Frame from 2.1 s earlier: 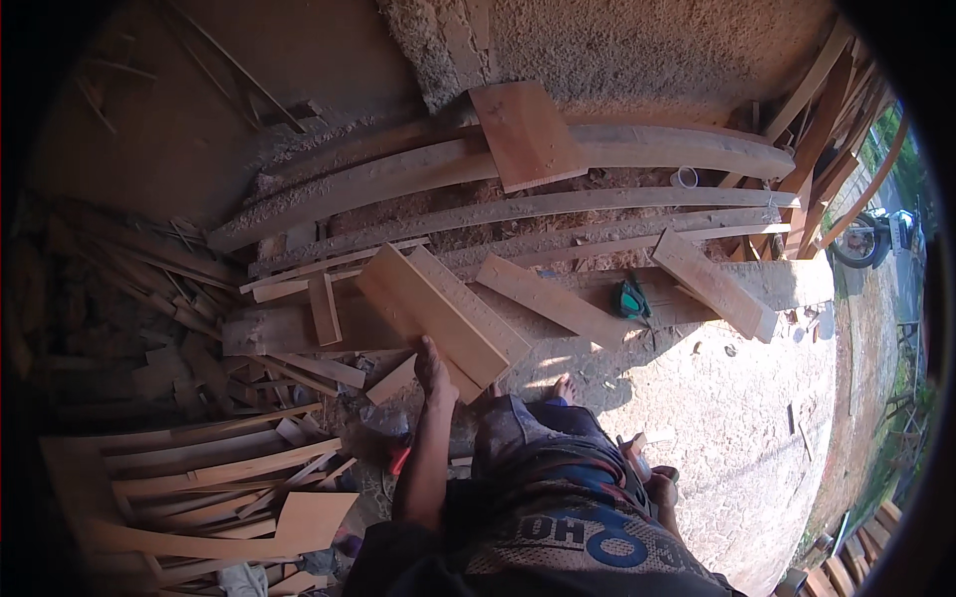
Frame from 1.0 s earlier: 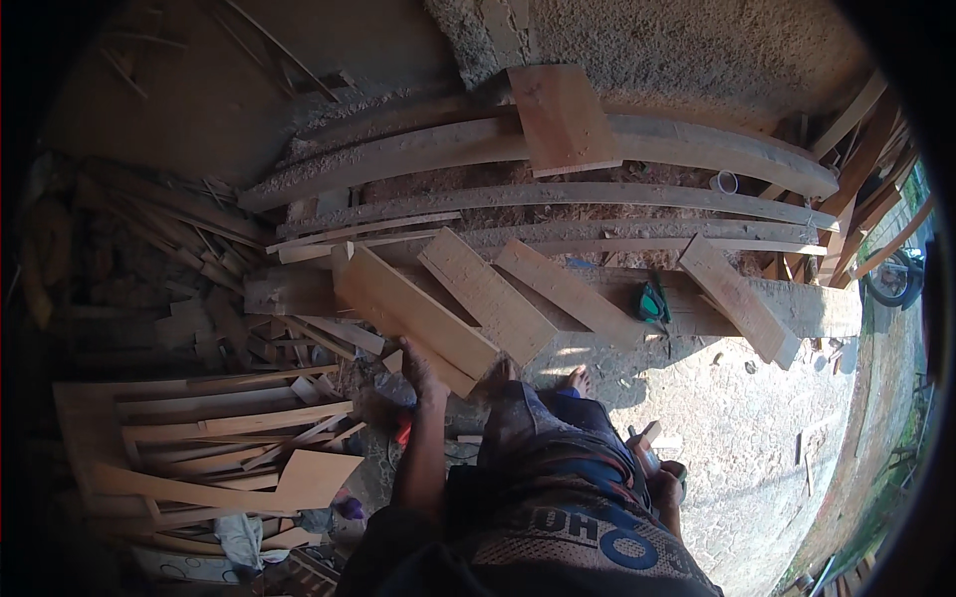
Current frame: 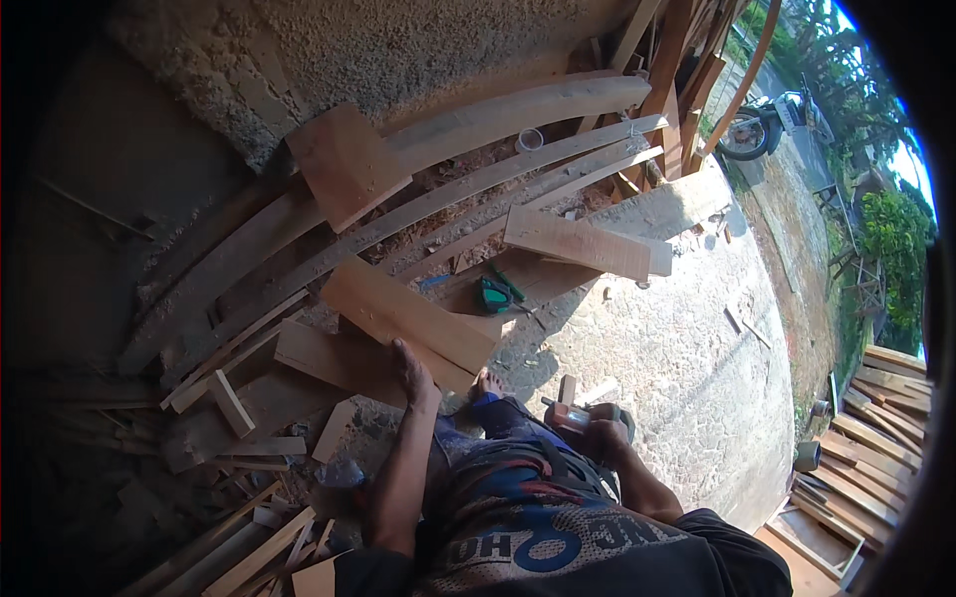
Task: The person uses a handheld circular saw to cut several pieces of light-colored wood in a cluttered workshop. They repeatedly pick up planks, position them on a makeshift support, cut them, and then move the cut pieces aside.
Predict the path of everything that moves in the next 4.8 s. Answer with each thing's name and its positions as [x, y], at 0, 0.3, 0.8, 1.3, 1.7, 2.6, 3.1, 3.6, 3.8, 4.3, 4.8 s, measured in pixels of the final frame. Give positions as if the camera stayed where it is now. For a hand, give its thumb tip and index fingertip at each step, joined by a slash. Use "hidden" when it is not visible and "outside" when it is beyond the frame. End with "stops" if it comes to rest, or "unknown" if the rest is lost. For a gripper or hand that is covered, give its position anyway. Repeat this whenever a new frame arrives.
handheld circular saw: [586, 425] [582, 427] [584, 419] [576, 428] [569, 442] [556, 467] [557, 463] [558, 460] [558, 459] [562, 452] [569, 440]
light wooden plank with a lengthwise slit: [409, 322] [406, 315] [428, 318] stops
light wooden plank with a marked edge: [338, 363] [338, 363] [336, 369] [336, 348] [450, 244] [533, 204] [529, 208] [527, 209] [525, 207] [518, 206] [515, 222]
left hand: [395, 339]/[400, 334] [408, 333]/[425, 350] [350, 341]/[302, 368] [364, 359]/[318, 321] [398, 276]/[436, 221] [467, 225]/[520, 196] [465, 230]/[517, 196] [466, 234]/[515, 201] [464, 235]/[513, 201] [468, 238]/[520, 205] [456, 253]/[499, 194]
right hand: [593, 422]/[590, 426] [583, 435]/[589, 434] [588, 432]/[592, 431] [582, 438]/[584, 432] [578, 447]/[578, 439] [562, 470]/[558, 475] [563, 468]/[564, 467] [563, 465]/[563, 464] [563, 464]/[565, 461] [566, 460]/[568, 452] [578, 445]/[575, 440]

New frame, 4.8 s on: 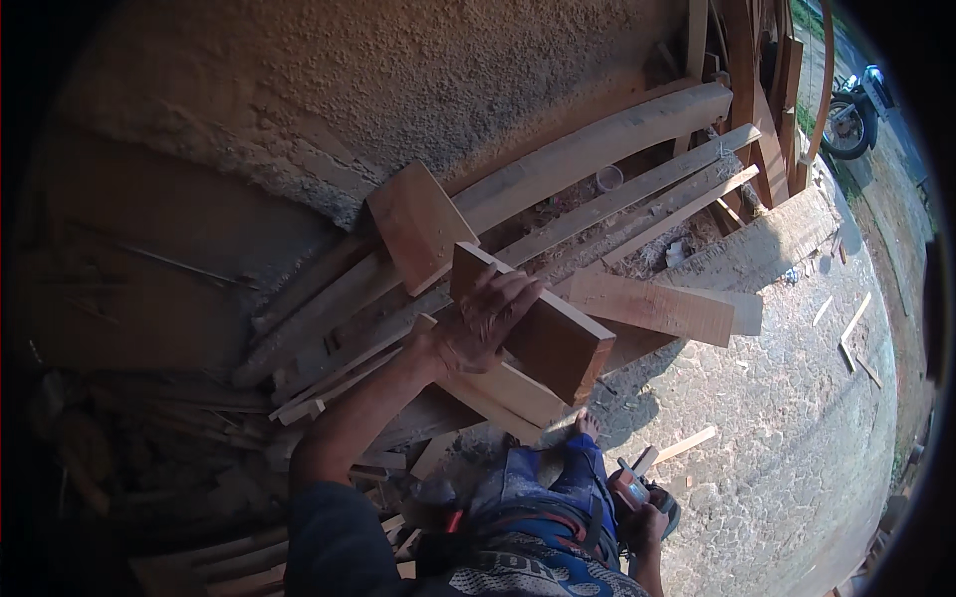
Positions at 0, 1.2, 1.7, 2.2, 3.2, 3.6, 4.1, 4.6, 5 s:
handheld circular saw: [639, 498] [651, 480] [651, 482] [650, 485] [657, 497] [670, 491] [662, 492] stops
light wooden plank with a marked edge: [533, 322] [383, 392] [379, 391] [461, 373] stops
green tape measure: [556, 364] [556, 364] [556, 364] [556, 364] [581, 365] [644, 473] [653, 478] [648, 476] [625, 473]
left hand: [502, 334]/[529, 282] [341, 386]/[370, 356] [348, 381]/[356, 351] [418, 350]/[426, 344] [590, 383]/[588, 349] [655, 466]/[667, 460] [657, 457]/[643, 446] [649, 464]/[654, 460] [628, 488]/[632, 472]
right hand: [646, 505]/[646, 498] [650, 489]/[653, 483] [650, 488]/[654, 482] [654, 492]/[656, 482] [664, 496]/[664, 490] [681, 484]/[682, 472] [668, 486]/[686, 457] [656, 494]/[676, 456] [659, 496]/[673, 458]

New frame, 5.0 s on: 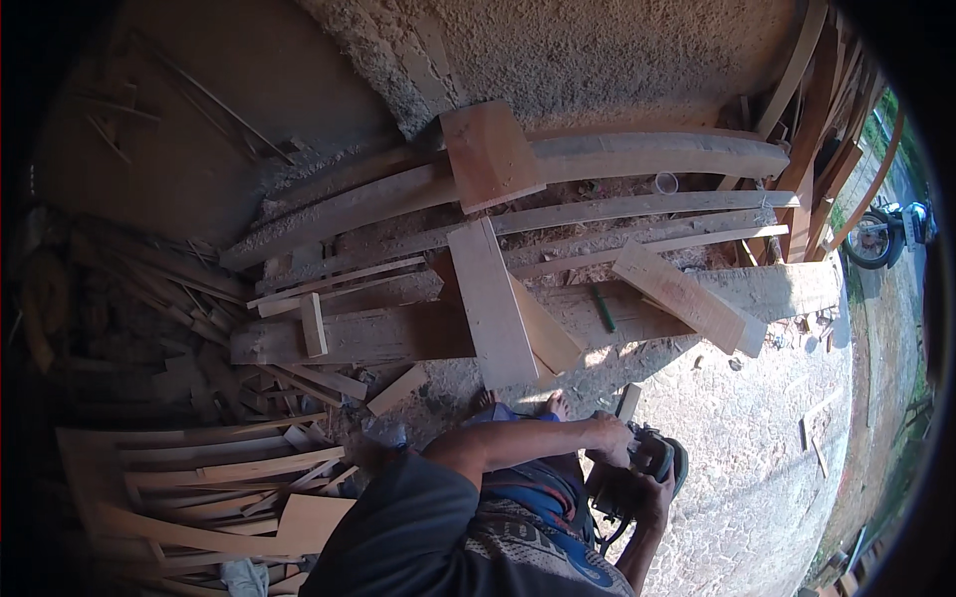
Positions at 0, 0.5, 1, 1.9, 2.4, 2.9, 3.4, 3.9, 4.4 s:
handheld circular saw: [638, 470] [637, 461] [619, 471] [618, 465] [620, 469] [622, 468] [622, 468] [617, 474] [618, 476]
green tape measure: [614, 446] [469, 302] [410, 256] [411, 264] [414, 263] [414, 262] [414, 262] [468, 242] [599, 328]
left hand: [614, 461]/[617, 449] [491, 313]/[489, 309] [431, 258]/[427, 260] [434, 263]/[429, 266] [434, 262]/[430, 266] [433, 262]/[428, 266] [432, 263]/[429, 265] [492, 254]/[487, 243] [609, 349]/[611, 337]
right hand: [641, 476]/[659, 445] [654, 454]/[656, 445] [645, 463]/[638, 462] [644, 455]/[635, 457] [643, 461]/[638, 455] [646, 460]/[638, 458] [645, 458]/[637, 458] [639, 460]/[636, 456] [640, 467]/[633, 462]

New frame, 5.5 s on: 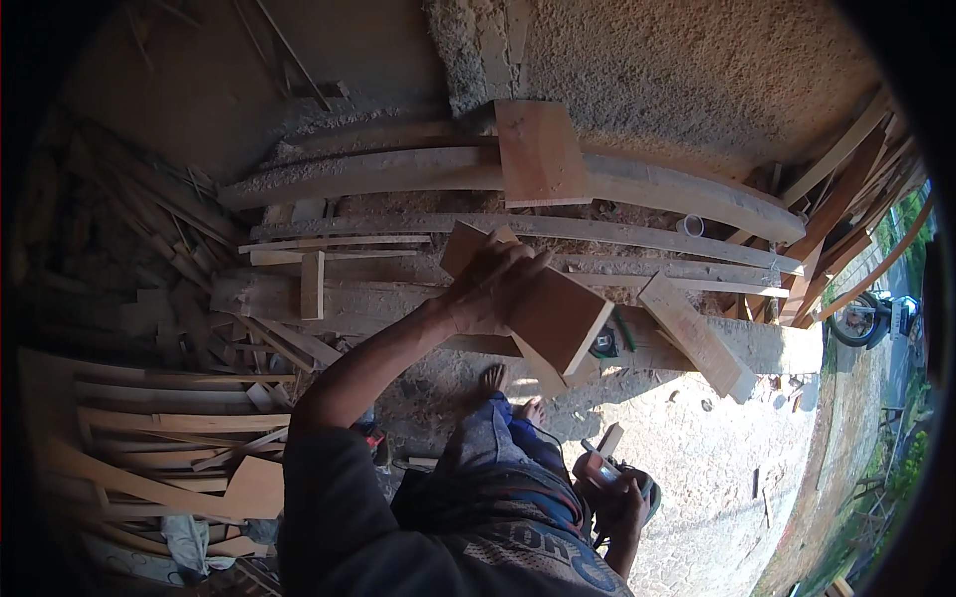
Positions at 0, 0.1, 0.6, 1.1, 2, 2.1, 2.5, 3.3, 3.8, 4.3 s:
handheld circular saw: [614, 484] [613, 486] [621, 503] [539, 429] [397, 321] [379, 307] [341, 248] [344, 261] [327, 308] [319, 321]
light wooden plank with a marked edge: [526, 294] [505, 205] [373, 272] [306, 304] [298, 317] [304, 310] [291, 311] [290, 313] [291, 310] [297, 305]
left hand: [519, 307]/[544, 259] [494, 273]/[490, 211] [320, 253]/[340, 247] [269, 306]/[284, 301] [266, 324]/[282, 329] [281, 323]/[297, 329] [310, 319]/[320, 325] [310, 323]/[322, 329] [307, 321]/[313, 327] [308, 313]/[310, 317]
right hand: [631, 482]/[629, 476] [627, 485]/[626, 479] [622, 507]/[615, 513] [544, 448]/[535, 467] [409, 349]/[417, 325] [391, 334]/[394, 311] [356, 250]/[348, 231] [355, 262]/[349, 246] [343, 322]/[339, 293] [333, 340]/[329, 306]

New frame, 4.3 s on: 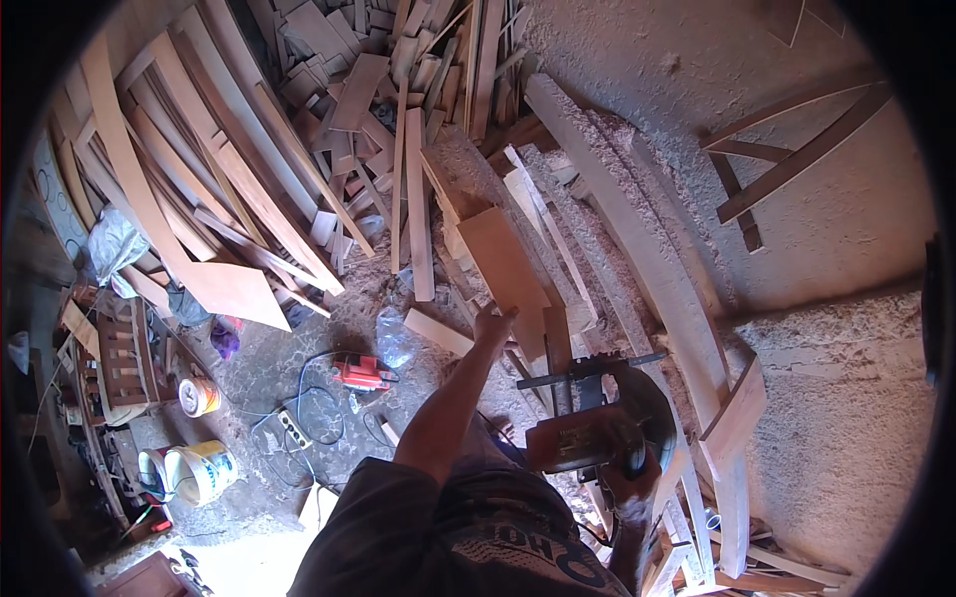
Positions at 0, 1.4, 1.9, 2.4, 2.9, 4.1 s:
handheld circular saw: [600, 425] [560, 424] [602, 443] [614, 446] [569, 421] [563, 392]
left hand: [516, 309]/[504, 302] [477, 285]/[491, 257] [529, 351]/[512, 352] [535, 351]/[526, 353] [475, 300]/[478, 269] [478, 318]/[513, 275]
right hand: [609, 470]/[622, 429] [568, 466]/[577, 427] [608, 486]/[623, 443] [618, 489]/[634, 449] [582, 463]/[592, 418] [563, 426]/[571, 398]

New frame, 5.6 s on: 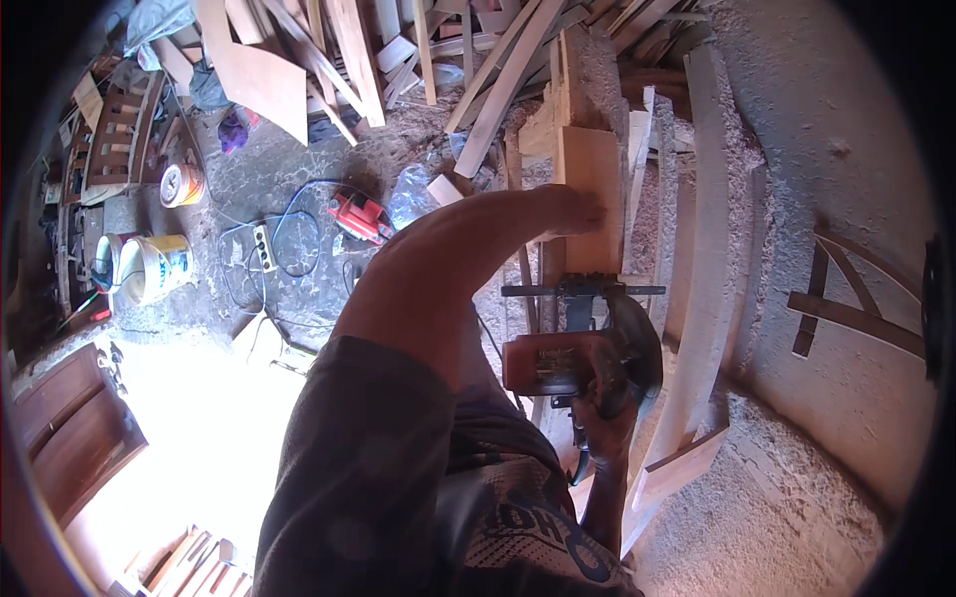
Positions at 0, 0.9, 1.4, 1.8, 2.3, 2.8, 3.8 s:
handheld circular saw: [581, 351] [595, 452] [607, 500] [551, 563] [455, 594] [376, 533] [378, 512]
light wooden plank with a marked edge: [590, 200] [578, 209] [559, 199] [585, 219] [615, 439] [574, 477] [562, 490]
left hand: [555, 231]/[599, 222] [548, 207]/[582, 205] [545, 160]/[539, 171] [598, 200]/[589, 205] [649, 427]/[641, 414] [596, 468]/[596, 458] [595, 527]/[591, 520]
right hand: [579, 401]/[592, 386] [575, 496]/[594, 471] [576, 537]/[594, 520] [521, 574]/[539, 566] [442, 595]/[453, 593] [371, 542]/[377, 539] [380, 513]/[385, 514]

